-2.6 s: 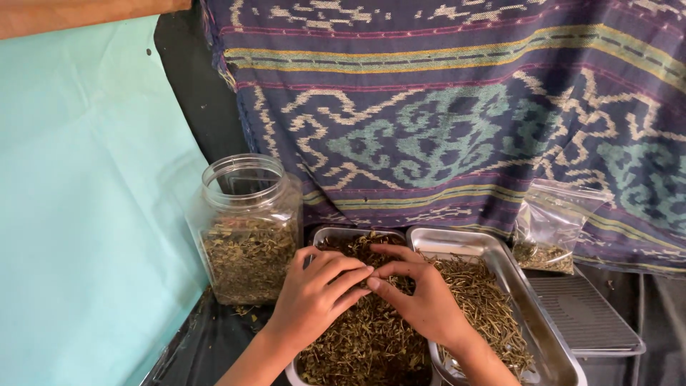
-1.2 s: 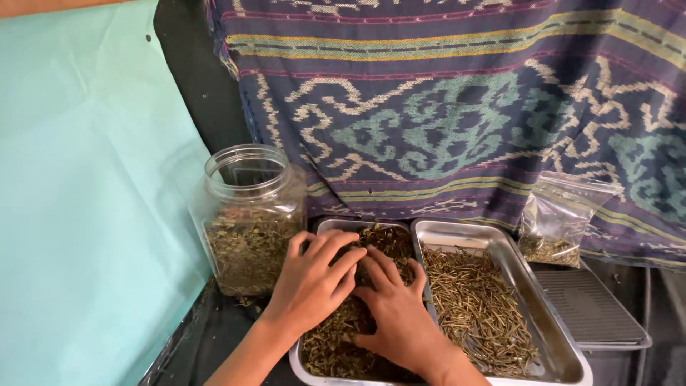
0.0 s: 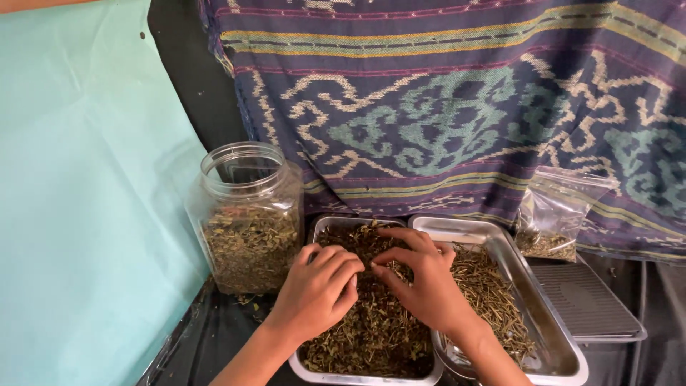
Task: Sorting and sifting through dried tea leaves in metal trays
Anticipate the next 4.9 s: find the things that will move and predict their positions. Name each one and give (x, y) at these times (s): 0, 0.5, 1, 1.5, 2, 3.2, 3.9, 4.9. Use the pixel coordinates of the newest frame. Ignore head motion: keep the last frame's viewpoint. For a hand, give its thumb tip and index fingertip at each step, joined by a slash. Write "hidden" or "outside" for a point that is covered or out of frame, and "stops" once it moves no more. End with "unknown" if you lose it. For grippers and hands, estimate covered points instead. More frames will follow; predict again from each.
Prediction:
dried tea stem: (369, 267) (393, 253) hidden hidden hidden hidden hidden hidden
left hand: (357, 277)/(363, 268) (350, 269)/(353, 265) (368, 238)/(374, 228) (351, 251)/(356, 244) (344, 249)/(351, 241) (343, 302)/(334, 301) (372, 285)/(374, 273) (364, 271)/(363, 265)
right hand: (374, 269)/(372, 268) (396, 258)/(394, 256) (375, 264)/(375, 256) (422, 260)/(428, 256) (337, 314)/(338, 300) (443, 259)/(448, 260) (378, 288)/(381, 284) (394, 299)/(391, 289)

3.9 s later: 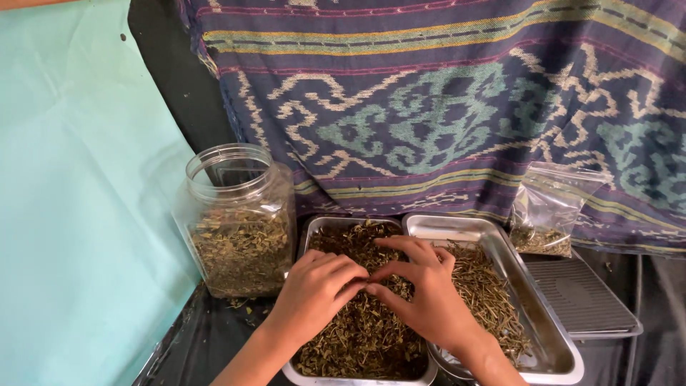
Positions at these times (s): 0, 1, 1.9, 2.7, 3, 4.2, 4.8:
left hand: (363, 288)/(365, 275) (355, 273)/(354, 267) (370, 284)/(370, 280) (370, 282)/(369, 275) (367, 280)/(366, 277) (361, 279)/(360, 275) (359, 276)/(358, 272)
right hand: (369, 290)/(372, 286) (385, 301)/(383, 291) (380, 289)/(374, 287) (375, 295)/(376, 281) (387, 280)/(383, 274) (400, 300)/(407, 302) (419, 280)/(416, 270)

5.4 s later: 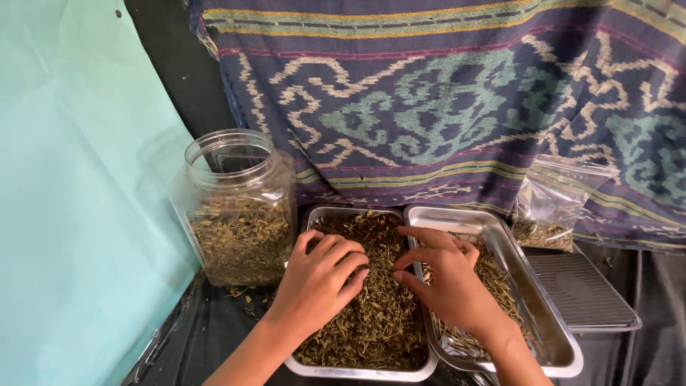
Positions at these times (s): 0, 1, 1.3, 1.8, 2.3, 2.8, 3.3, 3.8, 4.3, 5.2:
left hand: (365, 269)/(366, 262) (369, 276)/(375, 271) (370, 278)/(375, 272) (367, 272)/(369, 270) (371, 275)/(374, 272) (379, 280)/(377, 273) (360, 268)/(360, 265) stops
right hand: (396, 277)/(395, 277) (391, 281)/(387, 280) (387, 282)/(385, 276) (391, 298)/(395, 295) (388, 290)/(393, 288) (386, 284)/(387, 282) (446, 257)/(441, 258) (387, 354)/(395, 337) (384, 338)/(386, 336) (377, 299)/(377, 300)

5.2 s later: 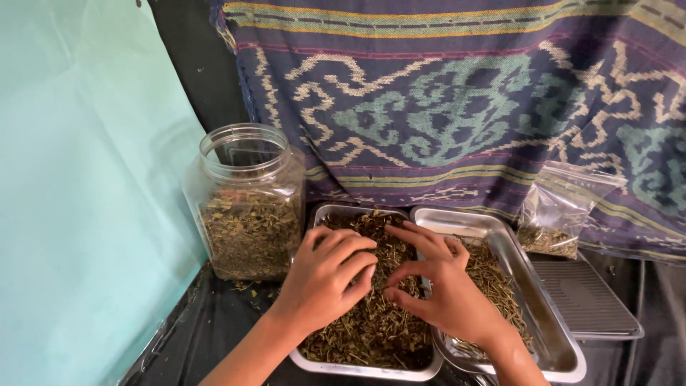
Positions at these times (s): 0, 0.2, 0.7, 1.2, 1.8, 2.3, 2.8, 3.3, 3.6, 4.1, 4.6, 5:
small dried tea leaf: (385, 288) (392, 274) (388, 272) (337, 183) (261, 144) hidden hidden hidden hidden hidden hidden hidden
left hand: (373, 267)/(375, 261) (394, 293)/(397, 263) (384, 275)/(382, 273) (332, 191)/(332, 182) (260, 144)/(255, 151) (368, 238)/(373, 232) (352, 261)/(357, 255) (359, 265)/(363, 253) (358, 261)/(357, 252) (368, 271)/(373, 261) (363, 267)/(365, 260) (369, 274)/(374, 265)
right hand: (386, 296)/(386, 297) (392, 280)/(393, 283) (389, 278)/(384, 271) (405, 255)/(398, 259) (409, 252)/(399, 255) (388, 314)/(394, 260) (385, 302)/(385, 277) (381, 298)/(391, 298) (376, 327)/(376, 311) (391, 273)/(390, 270) (385, 287)/(390, 284) (388, 289)/(387, 283)

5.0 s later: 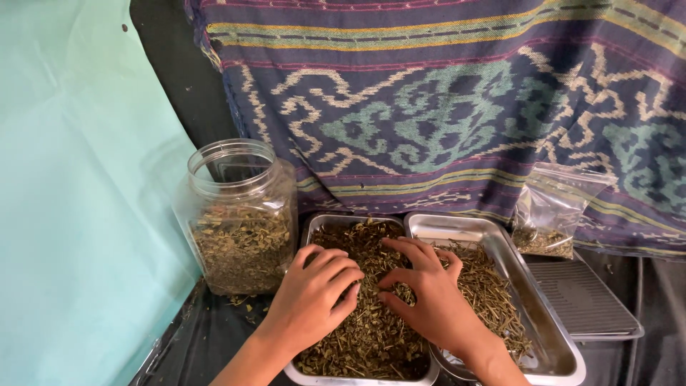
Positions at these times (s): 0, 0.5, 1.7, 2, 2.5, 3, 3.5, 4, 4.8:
dried tea stem: hidden hidden hidden hidden hidden hidden hidden (352, 303) (369, 281)
left hand: (359, 285)/(364, 276) (362, 289)/(364, 288) (369, 308)/(364, 306) (367, 299)/(366, 300) (348, 281)/(349, 280) (347, 275)/(346, 273) (341, 265)/(340, 259) (342, 267)/(342, 264) (363, 285)/(363, 283)
right hand: (380, 300)/(379, 293) (382, 295)/(382, 293) (422, 261)/(431, 265) (392, 293)/(397, 285) (428, 266)/(436, 271) (370, 332)/(384, 283) (357, 313)/(358, 301) (356, 308)/(357, 305) (375, 289)/(373, 283)

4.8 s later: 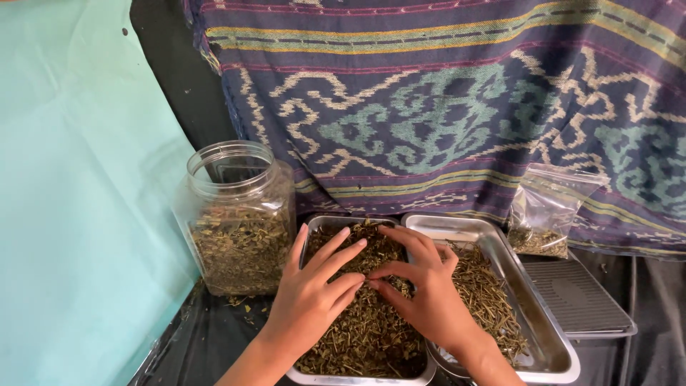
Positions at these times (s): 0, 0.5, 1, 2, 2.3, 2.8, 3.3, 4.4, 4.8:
pale dried tea stem: hidden hidden hidden hidden hidden hidden hidden (381, 355) (371, 302)
left hand: (360, 284)/(361, 282) (353, 283)/(349, 286) (354, 284)/(348, 289) (351, 283)/(349, 285) (351, 283)/(349, 286) (350, 284)/(348, 287) (349, 282)/(347, 285) (341, 271)/(340, 270) (357, 285)/(359, 274)
right hand: (373, 287)/(370, 281) (444, 255)/(448, 251) (394, 336)/(396, 281) (447, 300)/(455, 245) (448, 296)/(446, 273) (448, 273)/(440, 255) (447, 281)/(443, 275) (394, 359)/(380, 344) (380, 310)/(378, 309)

